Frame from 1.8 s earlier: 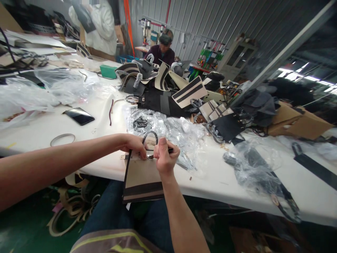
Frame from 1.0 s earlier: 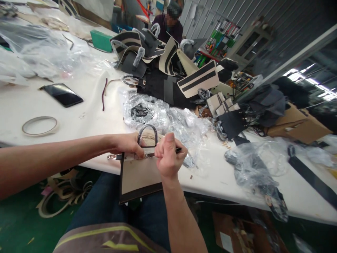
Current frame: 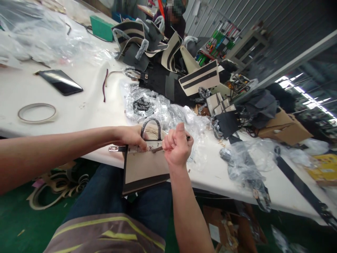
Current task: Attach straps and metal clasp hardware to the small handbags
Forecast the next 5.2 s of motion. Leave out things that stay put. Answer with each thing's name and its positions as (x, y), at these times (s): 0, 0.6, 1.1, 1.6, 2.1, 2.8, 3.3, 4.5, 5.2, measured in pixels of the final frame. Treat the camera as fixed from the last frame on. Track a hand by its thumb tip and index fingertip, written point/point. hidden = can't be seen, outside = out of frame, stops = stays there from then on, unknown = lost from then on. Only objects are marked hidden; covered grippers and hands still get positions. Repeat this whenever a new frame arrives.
dark metal hand tool: (167, 145) (156, 133) (163, 146) (163, 135) (161, 138) (170, 148) (159, 150) (159, 150) (156, 133)
left hand: (147, 151)/(146, 149) (147, 150)/(151, 143) (147, 150)/(146, 146) (147, 151)/(146, 148) (145, 152)/(146, 146) (144, 152)/(147, 149) (145, 150)/(149, 146) stops
right hand: (181, 121)/(176, 145) (156, 99)/(163, 119) (172, 126)/(169, 148) (170, 100)/(170, 123) (167, 107)/(169, 132) (195, 130)/(182, 150) (170, 132)/(166, 153) (164, 131)/(160, 153) (156, 100)/(160, 124)

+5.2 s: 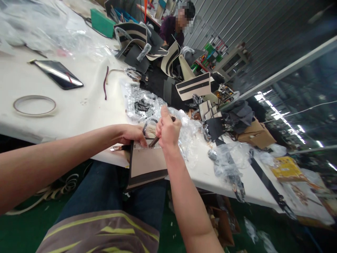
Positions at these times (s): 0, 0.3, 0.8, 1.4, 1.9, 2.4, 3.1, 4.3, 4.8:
small beige and black handbag: (147, 162) (144, 163) (149, 163) (152, 165) (160, 162) (154, 188) (148, 162) hidden hidden
dark metal hand tool: (161, 134) (162, 147) (169, 146) (186, 141) (187, 144) stops
left hand: (147, 151)/(152, 145) (147, 150)/(150, 145) (148, 152)/(152, 147) (151, 151)/(153, 148) (160, 155)/(163, 149) (144, 173)/(146, 171) (146, 138)/(141, 134) unknown
right hand: (165, 106)/(166, 127) (174, 129)/(166, 147) (191, 131)/(178, 149) (187, 129)/(187, 131) (179, 157)/(171, 154) (176, 166)/(166, 162) (163, 143)/(165, 145) unknown

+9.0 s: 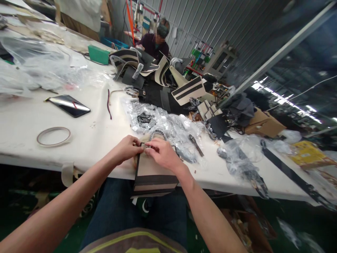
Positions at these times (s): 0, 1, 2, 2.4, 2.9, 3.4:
small beige and black handbag: (154, 173) (154, 171) (159, 170) (159, 171) (164, 169) (160, 171)
small silver metal plate: (164, 160) (164, 160) (164, 160) (173, 154) (185, 147) (171, 150)
left hand: (146, 149)/(139, 150) (148, 149)/(139, 151) (149, 150)/(138, 149) (150, 151)/(139, 149) (151, 143)/(141, 138) (165, 147)/(168, 147)
right hand: (148, 148)/(144, 148) (148, 147)/(146, 147) (182, 144)/(180, 143) (168, 160)/(162, 164) (187, 149)/(185, 149) (174, 155)/(173, 150)

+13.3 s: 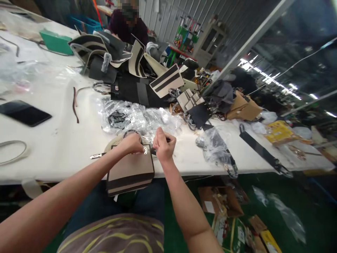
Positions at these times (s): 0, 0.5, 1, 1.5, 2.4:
dark metal hand tool: (161, 144) (148, 144) (149, 146) (148, 145) (145, 144)
right hand: (159, 130)/(159, 147) (145, 130)/(148, 147) (151, 126)/(156, 143) (148, 123)/(154, 140) (147, 126)/(149, 143)

